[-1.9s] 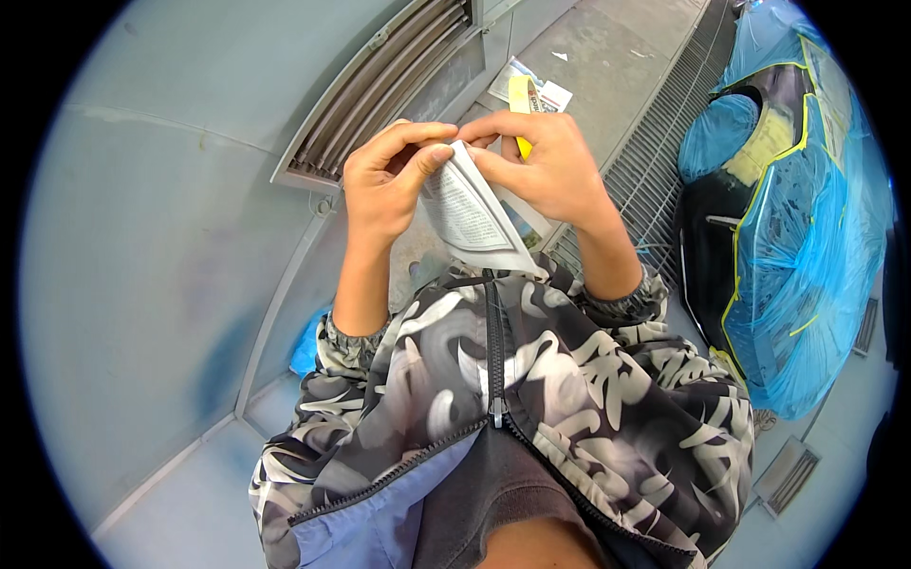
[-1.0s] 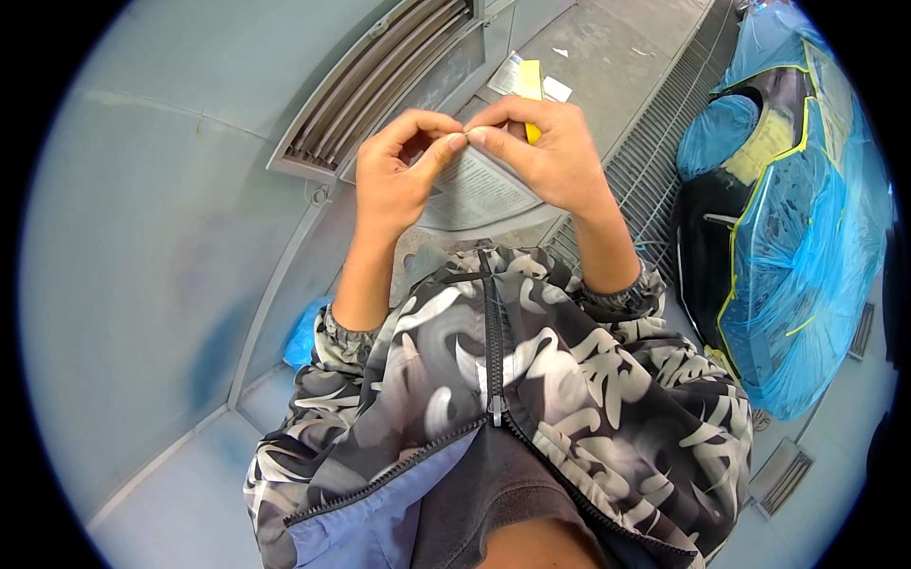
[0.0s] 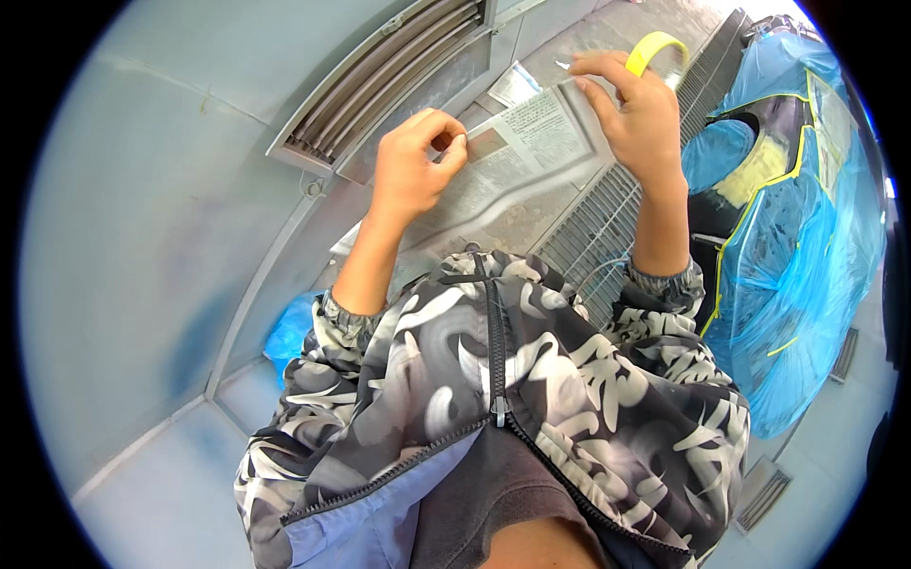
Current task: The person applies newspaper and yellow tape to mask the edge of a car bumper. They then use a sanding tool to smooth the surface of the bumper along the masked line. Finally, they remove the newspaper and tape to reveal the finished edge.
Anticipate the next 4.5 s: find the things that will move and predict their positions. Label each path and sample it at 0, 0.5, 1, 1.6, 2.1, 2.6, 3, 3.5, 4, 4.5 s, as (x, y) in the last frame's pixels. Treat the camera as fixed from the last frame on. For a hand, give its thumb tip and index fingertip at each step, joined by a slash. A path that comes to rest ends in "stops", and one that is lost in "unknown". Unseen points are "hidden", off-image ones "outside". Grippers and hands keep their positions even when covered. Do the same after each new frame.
folded newspaper sheet: (498, 164) (476, 185) (477, 175) (483, 172) (480, 166) (482, 160) (484, 157) (488, 153) (485, 154) (484, 116)
yellow masking tape roll: (656, 60) (545, 95) (551, 93) (567, 93) (577, 86) (583, 77) (602, 75) (633, 84) (621, 102) (589, 147)
left hand: (460, 141)/(459, 137) (479, 150)/(474, 145) (482, 140)/(479, 135) (482, 143)/(478, 137) (462, 140)/(461, 132) (465, 140)/(459, 130) (441, 132)/(438, 126) (393, 123)/(391, 122) (377, 114)/(389, 117) (409, 102)/(441, 108)
right hand: (583, 80)/(578, 67) (499, 146)/(501, 136) (499, 138)/(505, 129) (511, 132)/(518, 125) (521, 124)/(527, 118) (531, 110)/(536, 107) (549, 106)/(552, 100) (589, 107)/(588, 102) (588, 113)/(585, 115) (573, 127)/(567, 131)

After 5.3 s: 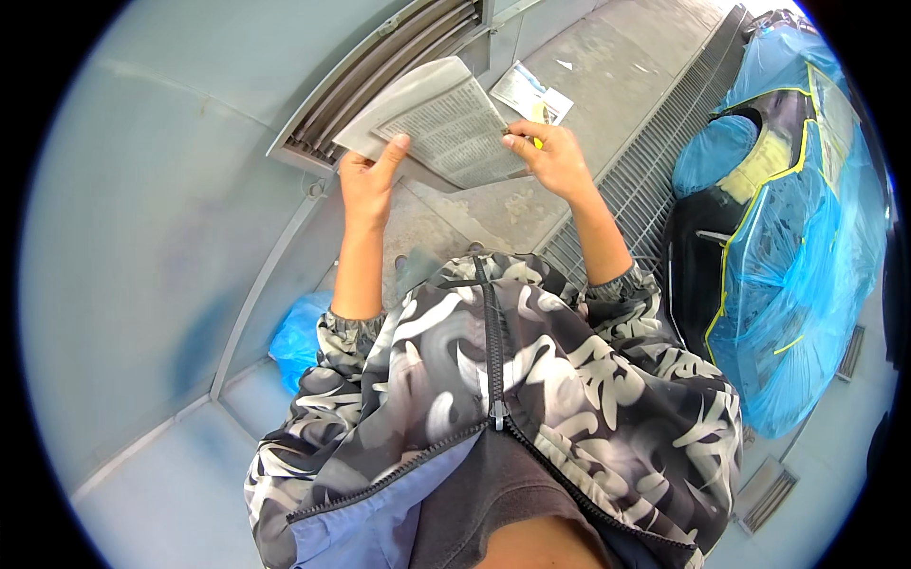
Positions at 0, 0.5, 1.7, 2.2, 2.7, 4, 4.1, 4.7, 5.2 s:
folded newspaper sheet: (438, 125) (437, 153) (485, 208) (458, 178) (450, 211) (428, 193) (433, 190) (429, 225) (464, 224)
yellow masking tape roll: (539, 128) (528, 123) (513, 127) (513, 147) (497, 148) (512, 149) (538, 151) (482, 171) (479, 169)
left hand: (404, 138)/(401, 132) (333, 136)/(321, 126) (449, 165)/(443, 159) (441, 184)/(438, 162) (449, 182)/(436, 184) (410, 173)/(399, 180) (392, 170)/(381, 179) (428, 192)/(421, 191) (410, 214)/(405, 213)
right hand: (505, 141)/(506, 135) (491, 141)/(490, 136) (468, 166)/(467, 158) (476, 183)/(476, 179) (466, 185)/(473, 183) (480, 181)/(481, 181) (501, 176)/(501, 176) (452, 200)/(442, 181) (448, 209)/(445, 205)

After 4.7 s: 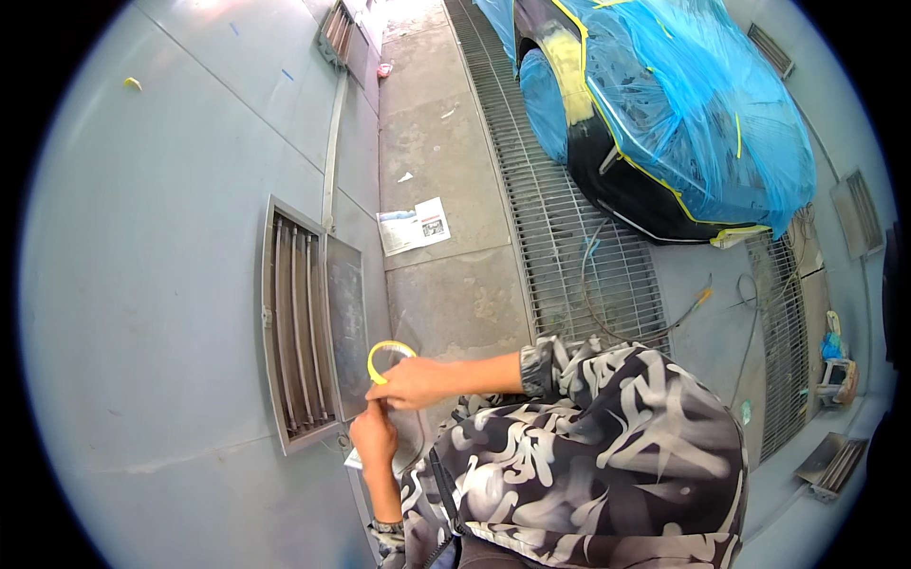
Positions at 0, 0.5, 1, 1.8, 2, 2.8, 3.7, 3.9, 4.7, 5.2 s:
folded newspaper sheet: (401, 422) (416, 404) (354, 335) (319, 401) (297, 436) (211, 497) (205, 530) (207, 529) (200, 507) (203, 519)
yellow masking tape roll: (391, 364) (387, 366) (406, 263) (342, 377) (277, 361) (92, 361) (94, 326) (93, 321) (115, 314) (69, 373)
left hand: (382, 404)/(380, 405) (382, 430)/(380, 430) (311, 453)/(317, 440) (320, 410)/(323, 411) (285, 464)/(294, 457) (156, 504)/(122, 508) unknown
right hand: (394, 399)/(377, 394) (395, 408)/(394, 405) (391, 292)/(388, 290) (349, 433)/(315, 394) (290, 396)/(296, 392) (111, 423)/(105, 402) (90, 395)/(106, 377) (91, 387)/(109, 373) (108, 377)/(114, 361) unknown

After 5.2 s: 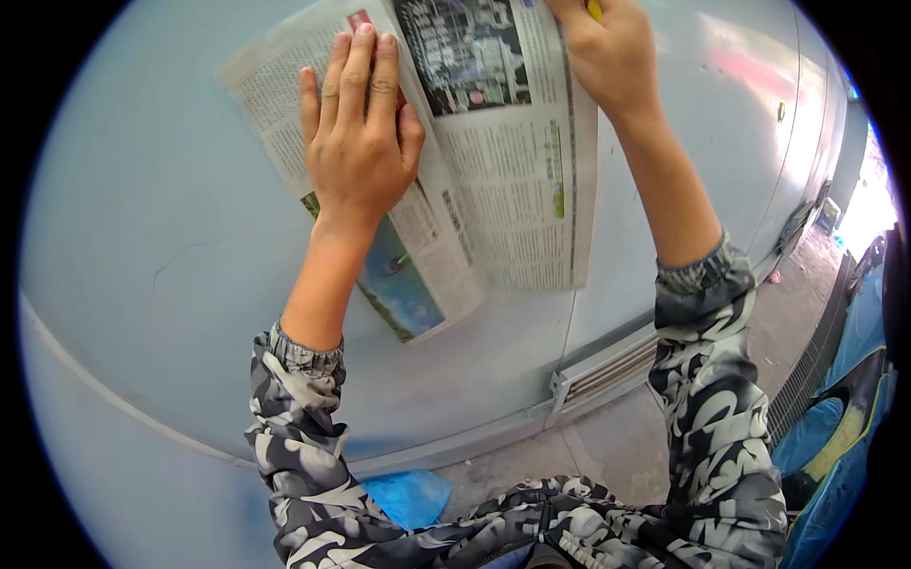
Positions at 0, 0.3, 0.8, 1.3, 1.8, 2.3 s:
folded newspaper sheet: (434, 164) (432, 135) (404, 115) (418, 112) (426, 119) (424, 124)
yellow masking tape roll: (594, 9) (599, 4) outside (623, 33) (636, 39) (621, 39)
left hand: (396, 101)/(392, 38) (408, 60)/(380, 3) (368, 50)/outside (380, 46)/outside (397, 84)/(400, 21) (402, 134)/(411, 76)
right hand: outside outside outside/(538, 12) (558, 15)/(564, 48) (574, 19)/(579, 46) (586, 10)/(577, 35)

